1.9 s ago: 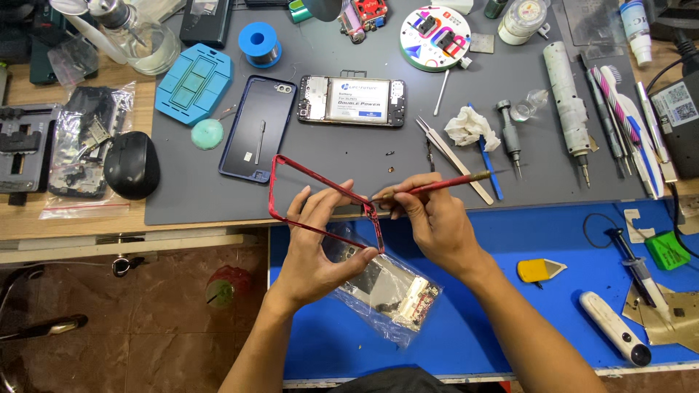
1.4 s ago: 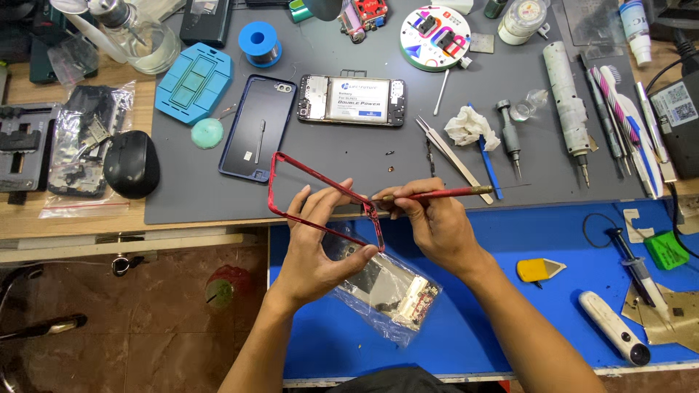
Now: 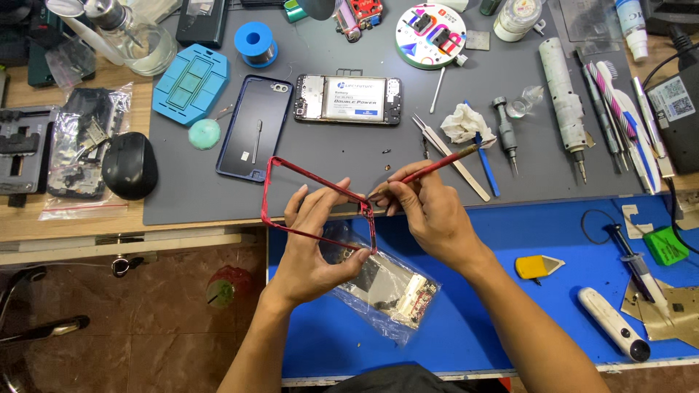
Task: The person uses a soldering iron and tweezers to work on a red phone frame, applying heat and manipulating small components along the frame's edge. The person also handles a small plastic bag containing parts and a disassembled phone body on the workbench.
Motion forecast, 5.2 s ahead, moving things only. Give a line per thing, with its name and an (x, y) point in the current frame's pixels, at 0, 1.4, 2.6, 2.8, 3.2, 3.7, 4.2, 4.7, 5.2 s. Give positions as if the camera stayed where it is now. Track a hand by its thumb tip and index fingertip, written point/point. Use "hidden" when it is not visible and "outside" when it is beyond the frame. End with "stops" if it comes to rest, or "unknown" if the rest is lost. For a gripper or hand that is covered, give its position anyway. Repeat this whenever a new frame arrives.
red phone frame: (318, 205) (325, 260) (324, 257) (324, 257) (324, 257) (322, 243) stops
red-handled craft tool: (434, 167) (416, 276) (420, 282) (421, 282) (420, 283) (418, 270) (420, 275) stops
left hand: (369, 254)/(348, 186) (388, 262)/(354, 210) (386, 262)/(355, 210) (386, 262)/(355, 210) (388, 263)/(356, 210) (383, 255)/(352, 201) stops
right hand: (391, 182)/(390, 179) (382, 244)/(379, 240) (384, 247)/(380, 241) (385, 247)/(381, 241) (384, 246)/(379, 241) (382, 239)/(378, 229) stops

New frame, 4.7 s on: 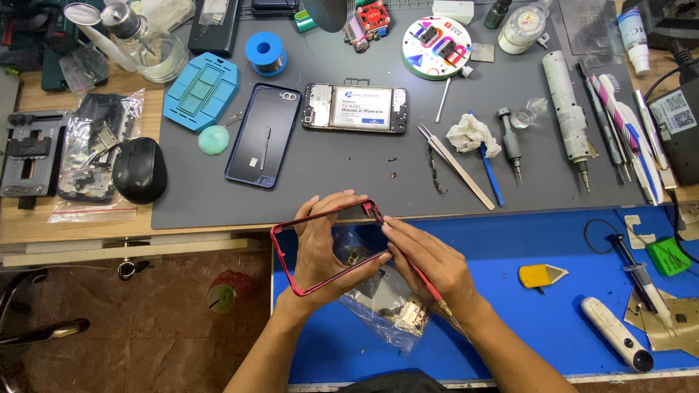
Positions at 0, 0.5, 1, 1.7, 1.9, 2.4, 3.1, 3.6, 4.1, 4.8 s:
red phone frame: (330, 246) (330, 246) (330, 247) (347, 244) (354, 245) (358, 250) (343, 250) (335, 254) stops
red-handled craft tool: (427, 282) (427, 281) (427, 278) (447, 250) (445, 250) (431, 263) (439, 254) (444, 252) (447, 249) (421, 281)
left hand: (390, 259)/(358, 204) (390, 258)/(358, 205) (390, 259)/(359, 205) (398, 256)/(362, 191) (401, 255)/(361, 185) (398, 255)/(368, 192) (397, 256)/(366, 201) (393, 257)/(361, 206) stops
right hand: (390, 243)/(383, 233) (390, 244)/(382, 232) (391, 243)/(381, 231) (401, 228)/(397, 215) (398, 227)/(395, 215) (389, 231)/(390, 223) (393, 226)/(392, 220) (395, 226)/(394, 218) (399, 225)/(397, 217) (389, 243)/(381, 229)

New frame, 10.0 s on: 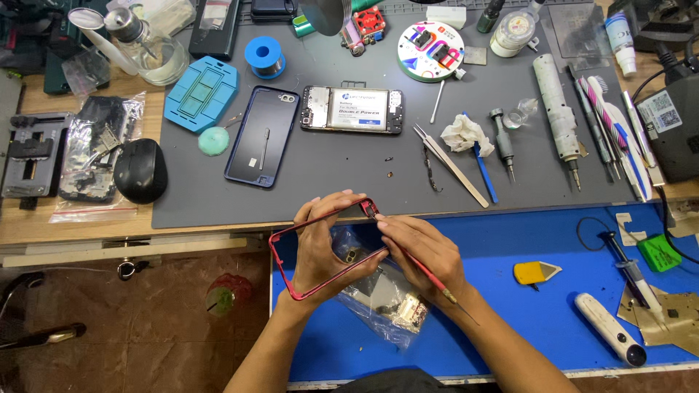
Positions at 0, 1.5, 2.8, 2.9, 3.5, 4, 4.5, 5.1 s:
red-handled craft tool: (429, 274) (520, 153) (510, 154) stops
silver tweezers: (452, 166) (452, 166) (392, 219) (392, 219) (389, 221) (391, 222) (392, 221) (397, 229)
right hand: (383, 236)/(376, 227) (516, 167)/(526, 160) (402, 227)/(394, 219) (402, 227)/(393, 219) (399, 227)/(390, 223) (403, 233)/(393, 224) (401, 232)/(389, 222) (398, 238)/(393, 223)

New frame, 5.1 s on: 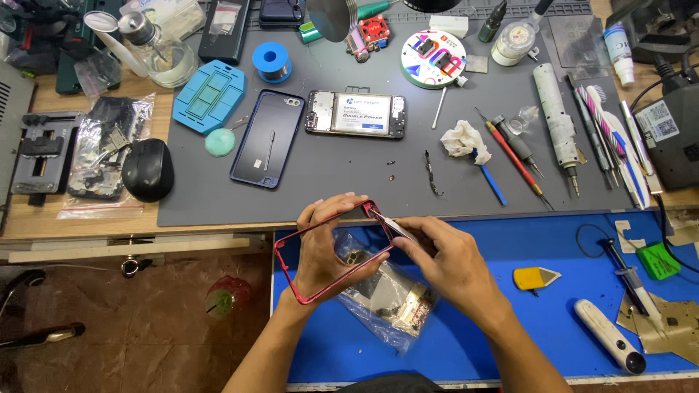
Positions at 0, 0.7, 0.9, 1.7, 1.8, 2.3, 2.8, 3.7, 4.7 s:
red phone frame: (333, 250) (332, 251) (331, 247) (328, 230) (328, 230) (329, 231) (327, 230) (327, 225) (333, 226)
red-handled craft tool: (513, 157) (513, 157) (513, 157) (513, 157) (513, 157) (513, 157) (513, 157) (506, 163) (459, 198)
silver tweezers: (400, 230) (407, 219) (408, 218) (411, 208) (410, 206) (422, 221) (451, 168) (481, 188) (481, 188)
left hand: (389, 255)/(356, 209) (388, 257)/(356, 210) (390, 260)/(356, 208) (381, 261)/(345, 187) stops
right hand: (400, 238)/(395, 224) (415, 227)/(407, 215) (413, 224)/(406, 213) (428, 223)/(416, 209) (429, 220)/(416, 208) (431, 229)/(424, 221) (464, 177)/(458, 168) (543, 169)/(549, 167) (422, 209)/(419, 203)

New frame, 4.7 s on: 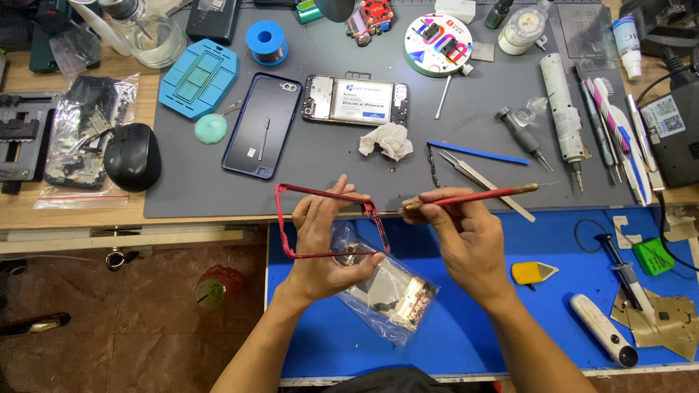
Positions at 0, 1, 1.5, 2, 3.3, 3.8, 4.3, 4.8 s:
red phone frame: (331, 222) (330, 255) (329, 261) (329, 260) stops
red-handled craft tool: (472, 198) (439, 258) (427, 272) (425, 280) stops
left hand: (383, 260)/(345, 181) (388, 261)/(355, 212) (386, 258)/(356, 216) (388, 258)/(357, 216) stops
right hand: (425, 206)/(421, 198) (388, 233)/(393, 229) (383, 239)/(383, 243) (380, 243)/(380, 243) (384, 243)/(384, 243) (383, 243)/(384, 242) stops

